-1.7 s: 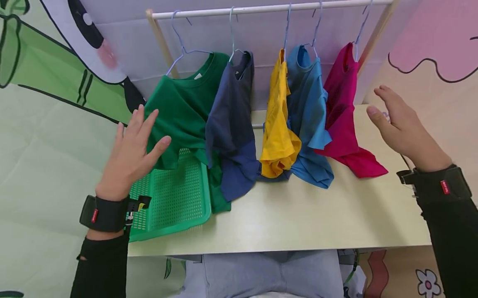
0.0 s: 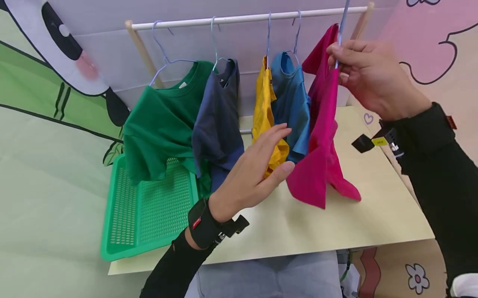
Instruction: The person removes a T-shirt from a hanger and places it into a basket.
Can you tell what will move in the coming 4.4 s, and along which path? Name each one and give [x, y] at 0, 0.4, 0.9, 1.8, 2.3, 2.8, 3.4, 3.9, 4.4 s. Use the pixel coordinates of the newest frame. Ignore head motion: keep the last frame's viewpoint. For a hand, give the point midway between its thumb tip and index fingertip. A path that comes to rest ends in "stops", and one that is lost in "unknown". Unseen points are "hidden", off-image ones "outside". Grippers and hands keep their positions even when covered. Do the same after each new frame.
magenta T-shirt: [323, 128] [312, 179] [314, 181] [317, 159] [312, 160] [317, 172] [326, 183] [323, 184] hidden
blue wire hanger: [338, 46] [318, 88] [322, 99] [334, 107] [347, 123] [368, 148] [397, 140] [384, 120] hidden
left hand: [285, 146] [305, 136] [303, 153] [307, 209] [301, 212] [294, 176] [320, 195] [314, 195] unknown
right hand: [325, 50] [301, 93] [307, 94] [321, 83] [326, 93] [347, 115] [389, 108] [370, 90] unknown

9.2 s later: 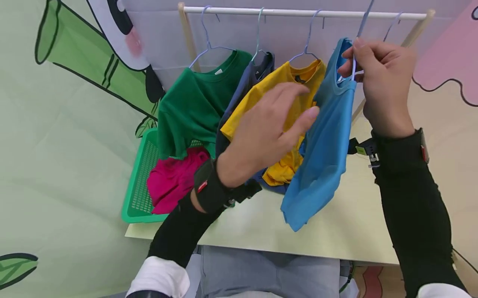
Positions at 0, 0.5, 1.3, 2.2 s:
light blue T-shirt: [325, 145] [322, 164] [327, 153] hidden
blue wire hanger: [353, 66] [347, 83] [390, 109] hidden
left hand: [302, 104] [338, 125] [339, 197] unknown
right hand: [341, 47] [336, 58] [353, 62] unknown

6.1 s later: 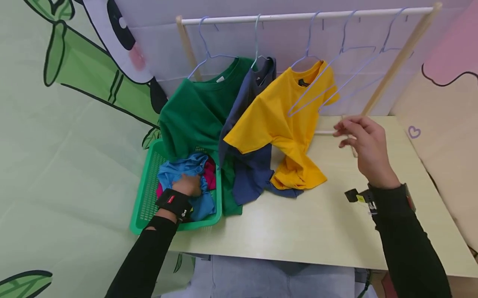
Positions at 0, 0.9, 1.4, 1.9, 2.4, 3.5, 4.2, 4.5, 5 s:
yellow T-shirt: [284, 120] [288, 122] [319, 131] [303, 186] [301, 189] [298, 203] [289, 192] [291, 194] [287, 187]
blue wire hanger: [307, 60] [306, 46] [315, 44] [296, 95] [305, 114] [354, 161] [370, 164] [356, 157] [307, 98]
right hand: [333, 121] [302, 36] [304, 42] [285, 93] [290, 94] [320, 104] [367, 107] [344, 102] [302, 55]

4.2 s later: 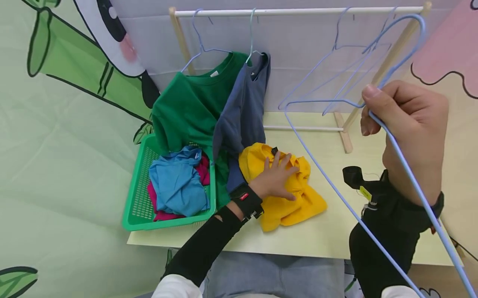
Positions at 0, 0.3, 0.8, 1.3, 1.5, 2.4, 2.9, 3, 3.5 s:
yellow T-shirt: [282, 189] [284, 191] [281, 184] [301, 193] [303, 199] [195, 177] [169, 155] [172, 155] [184, 180]
blue wire hanger: [362, 161] [348, 155] [301, 95] [300, 72] [304, 75] [294, 71] stops
left hand: [291, 182] [290, 193] [292, 187] [300, 190] [286, 191] [173, 171] [147, 142] [156, 145] [187, 180]
right hand: [360, 106] [338, 100] [297, 51] [296, 48] [297, 58] [321, 67] [318, 73] [318, 74] [308, 80]

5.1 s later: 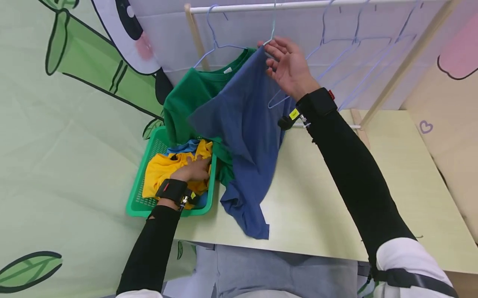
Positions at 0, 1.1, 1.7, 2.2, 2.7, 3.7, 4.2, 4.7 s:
navy blue T-shirt: hidden [285, 182] [281, 157] [284, 171] [284, 188] [266, 192] [228, 126] hidden
mint green wire hanger: hidden [289, 91] [308, 113] [348, 141] [353, 162] [350, 168] [364, 165] [357, 168]

